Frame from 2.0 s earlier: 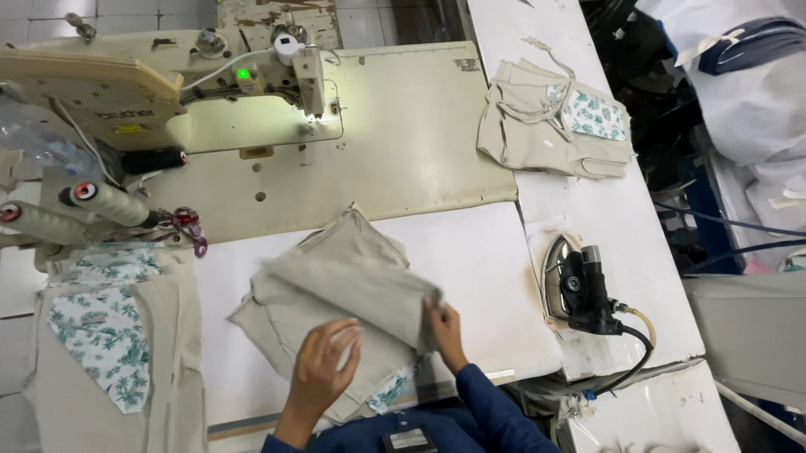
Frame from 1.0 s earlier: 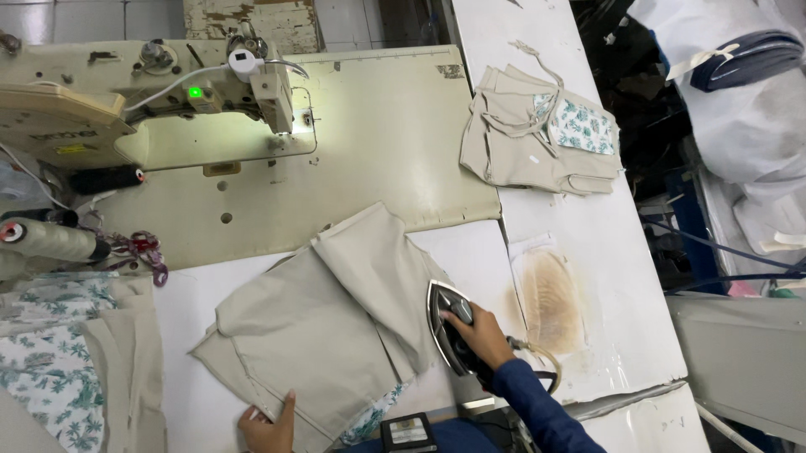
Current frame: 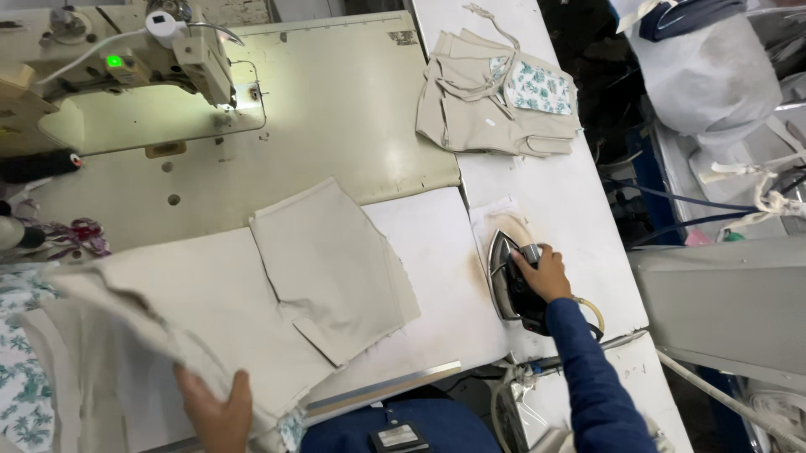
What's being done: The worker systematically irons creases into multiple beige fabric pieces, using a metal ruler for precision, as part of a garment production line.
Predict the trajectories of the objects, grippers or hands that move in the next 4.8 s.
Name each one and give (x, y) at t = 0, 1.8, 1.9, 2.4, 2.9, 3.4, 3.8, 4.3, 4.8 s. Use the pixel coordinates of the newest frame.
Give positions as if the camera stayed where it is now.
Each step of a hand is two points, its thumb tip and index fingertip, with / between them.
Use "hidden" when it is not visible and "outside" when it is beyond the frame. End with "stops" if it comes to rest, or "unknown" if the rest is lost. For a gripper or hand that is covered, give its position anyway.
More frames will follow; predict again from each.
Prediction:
black and silver steam iron: (516, 281) (509, 298) stops
long metal ruler: (330, 403) (330, 403) (330, 403) (330, 403) (330, 403) (330, 403) (330, 403) (330, 403) (304, 409)
beige shorts piece with floral pockets: (252, 308) outside stops
beige shorts piece with floral pockets: (50, 384) (50, 384) outside (95, 409) (105, 402) (262, 273) (215, 274) (296, 281) (309, 298)
right hand: (511, 253)/(538, 245) outside (393, 423)/(389, 437) (288, 309)/(283, 301) (223, 351)/(219, 355) (451, 191)/(439, 196) (489, 204)/(468, 181) (437, 293)/(447, 307) (383, 389)/(388, 369)

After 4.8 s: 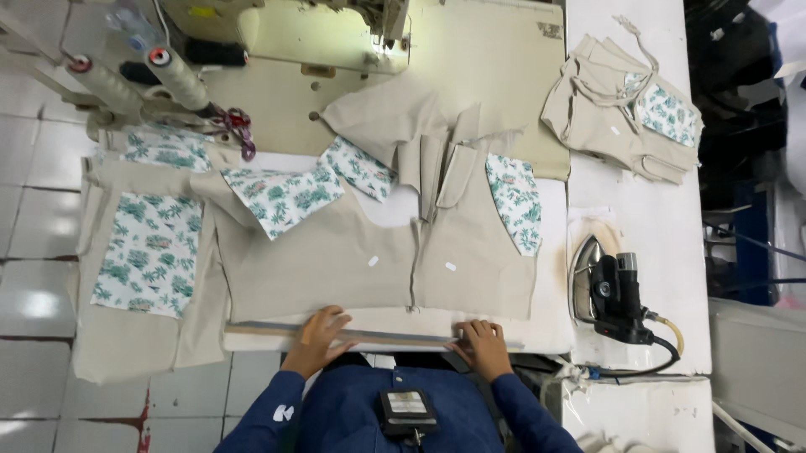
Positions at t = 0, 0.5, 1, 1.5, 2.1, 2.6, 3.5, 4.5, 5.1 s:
black and silver steam iron: (606, 291) (606, 291) (606, 291) (606, 291) (616, 297) (574, 325) (478, 323) (430, 315) (379, 316)
long metal ruler: (375, 337) (423, 299) (398, 286) (406, 286) (404, 284) (402, 286) (393, 288) (387, 292) (385, 291)
left hand: (355, 341)/(350, 320) (415, 298)/(402, 294) (475, 327)/(479, 310) (496, 309)/(499, 311) (495, 308)/(499, 311) (493, 310)/(498, 311) (398, 307)/(400, 306) (370, 304)/(363, 300) (334, 308)/(327, 306)
right hand: (448, 344)/(457, 328) (502, 313)/(501, 304) (509, 309)/(513, 302) (521, 315)/(515, 307) (614, 266)/(604, 284) (542, 338)/(549, 335) (462, 331)/(468, 323) (416, 328)/(429, 323) (365, 330)/(382, 323)

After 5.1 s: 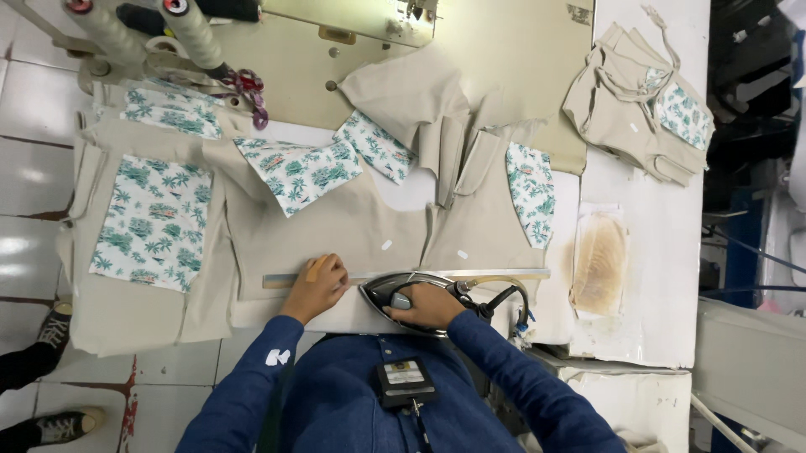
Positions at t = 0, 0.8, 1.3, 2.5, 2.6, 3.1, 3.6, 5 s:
black and silver steam iron: (408, 302) (343, 297) (330, 294) (323, 297) (315, 294) (303, 295) (289, 293) (600, 297)
long metal ruler: (405, 276) (399, 274) (399, 274) (361, 273) (361, 272) (355, 273) (350, 273) (402, 291)
left hand: (347, 287)/(340, 285) (265, 288)/(257, 288) (258, 283)/(253, 288) (248, 285)/(243, 289) (251, 284)/(246, 287) (247, 287)/(244, 289) (166, 309)/(167, 290) (434, 293)/(435, 286)
right hand: (385, 313)/(398, 306) (313, 307)/(333, 300) (303, 308)/(325, 302) (294, 313)/(315, 301) (289, 313)/(311, 302) (275, 319)/(296, 301) (254, 312)/(281, 298) (624, 258)/(610, 285)

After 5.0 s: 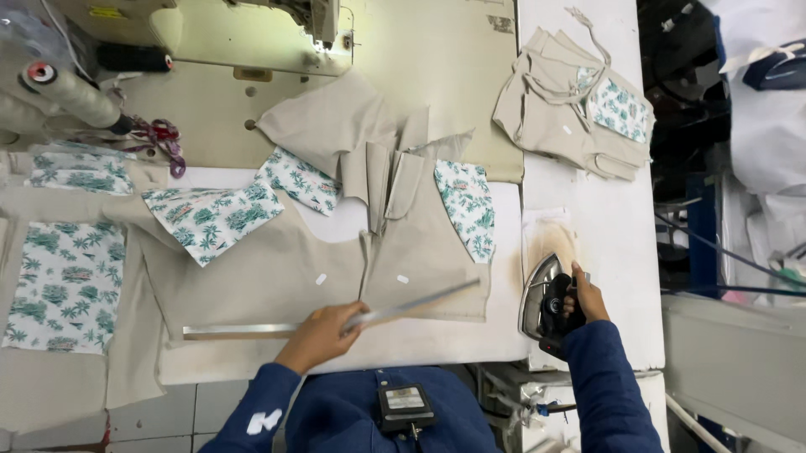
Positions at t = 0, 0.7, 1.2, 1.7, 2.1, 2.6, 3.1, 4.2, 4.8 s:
black and silver steam iron: (553, 306) (559, 288) stops
beige shorts piece with floral pockets: (359, 249) (351, 243) (347, 243) (336, 246) (365, 258) (422, 242) (329, 300) (330, 203) (320, 246)
left hand: (363, 327)/(367, 319) (199, 211)/(168, 198) (211, 240)/(205, 227) (183, 238)/(184, 238) (374, 244)/(368, 256) (381, 131)/(380, 108) unknown
right hand: (572, 263)/(564, 291) (328, 184)/(308, 165) (331, 177)/(349, 123) (321, 155)/(314, 135) (362, 308)/(352, 298) (489, 283)/(496, 273) (533, 297)/(547, 307) (460, 228)/(467, 226) (471, 305)/(481, 289)

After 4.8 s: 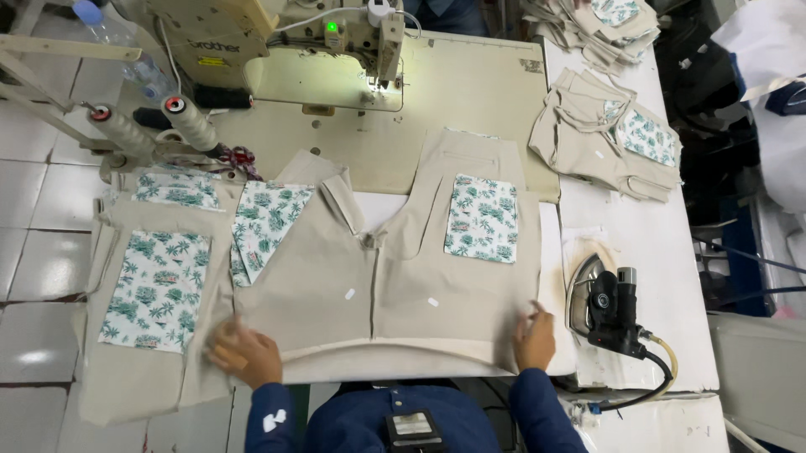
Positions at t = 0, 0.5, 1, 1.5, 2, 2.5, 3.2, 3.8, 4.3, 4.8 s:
black and silver steam iron: (603, 306) (603, 306) (603, 306) (603, 306) (603, 306) (603, 306) (574, 364) (493, 362) (458, 362) (413, 352)
long metal ruler: (390, 350) (403, 358) (407, 327) (387, 325) (382, 326) (384, 327) (387, 327) (396, 326) (399, 332) (402, 330)
left hand: (253, 336)/(240, 323) (380, 361)/(372, 356) (388, 326)/(377, 321) (430, 345)/(427, 335) (503, 343)/(497, 342) (505, 344)/(508, 345) (505, 343)/(507, 344) (425, 341)/(416, 336) (377, 340)/(372, 340) (362, 325)/(359, 318)
right hand: (517, 327)/(526, 311) (435, 360)/(439, 360) (457, 329)/(454, 321) (515, 343)/(513, 335) (513, 350)/(520, 336) (546, 333)/(548, 322) (562, 365)/(566, 358) (476, 375)/(486, 367) (435, 369)/(448, 364) (383, 361)/(400, 356)

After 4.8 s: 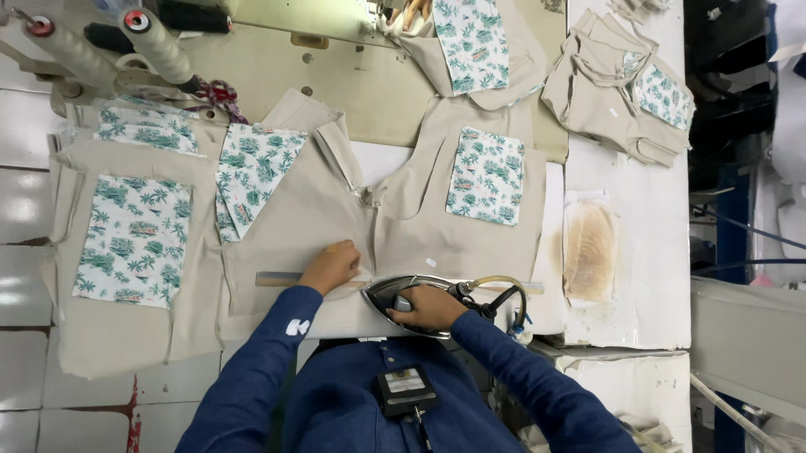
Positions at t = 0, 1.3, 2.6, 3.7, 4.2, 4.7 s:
black and silver steam iron: (413, 305) (378, 305) (285, 314) (247, 314) (524, 336) (585, 271)
long metal ruler: (398, 281) (340, 286) (359, 281) (334, 284) (338, 286) (371, 319)
left hand: (358, 275)/(355, 268) (330, 292)/(323, 295) (242, 303)/(232, 308) (171, 307)/(179, 299) (362, 284)/(363, 277) (372, 295)/(377, 287)
right hand: (383, 313)/(399, 308) (353, 319)/(369, 312) (261, 333)/(287, 321) (211, 338)/(232, 316) (529, 307)/(528, 326) (595, 230)/(612, 237)

